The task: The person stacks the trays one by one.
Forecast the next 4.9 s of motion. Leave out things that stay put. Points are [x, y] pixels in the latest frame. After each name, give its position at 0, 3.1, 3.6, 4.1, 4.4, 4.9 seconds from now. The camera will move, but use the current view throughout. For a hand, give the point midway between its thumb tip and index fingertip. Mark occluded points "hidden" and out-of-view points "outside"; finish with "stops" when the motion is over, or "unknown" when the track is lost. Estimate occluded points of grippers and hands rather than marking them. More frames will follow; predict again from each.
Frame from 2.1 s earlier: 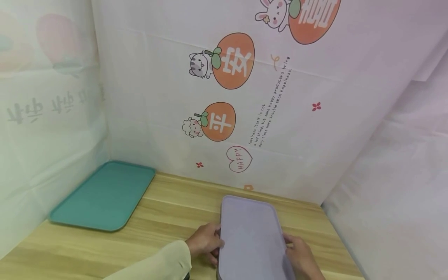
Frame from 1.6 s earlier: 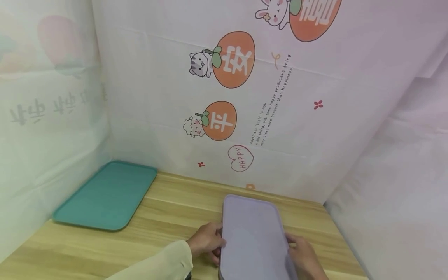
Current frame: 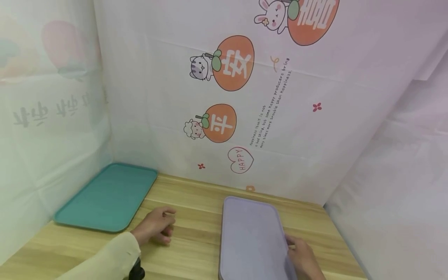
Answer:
teal plastic tray: [109, 197] hidden hidden hidden [135, 208] [134, 207]
right hand: [291, 242] [293, 244] [292, 243] [291, 243] [287, 235] [255, 223]

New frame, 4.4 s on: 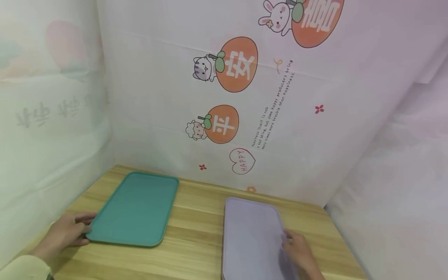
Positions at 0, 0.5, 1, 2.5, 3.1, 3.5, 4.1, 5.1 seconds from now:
teal plastic tray: [137, 208] [136, 208] [136, 208] [138, 209] [137, 208] [137, 209] [144, 211] [171, 216]
left hand: [97, 224] [97, 222] [98, 223] [99, 222] [98, 221] [98, 221] [105, 224] [138, 217]
right hand: [288, 237] [257, 224] [233, 219] [178, 219] [171, 224] [171, 217] [182, 219] [209, 224]

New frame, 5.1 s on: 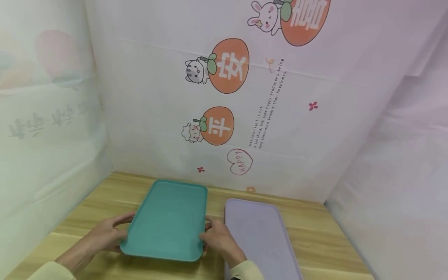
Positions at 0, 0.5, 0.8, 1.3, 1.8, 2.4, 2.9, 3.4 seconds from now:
teal plastic tray: [169, 219] [174, 226] [183, 227] [205, 228] [230, 234] [251, 241] [259, 242] [263, 243]
left hand: [137, 222] [145, 214] [154, 214] [176, 215] [200, 223] [223, 229] [230, 230] [235, 231]
right hand: [207, 226] [216, 232] [226, 231] [248, 230] [270, 236] [289, 240] [297, 242] [300, 244]

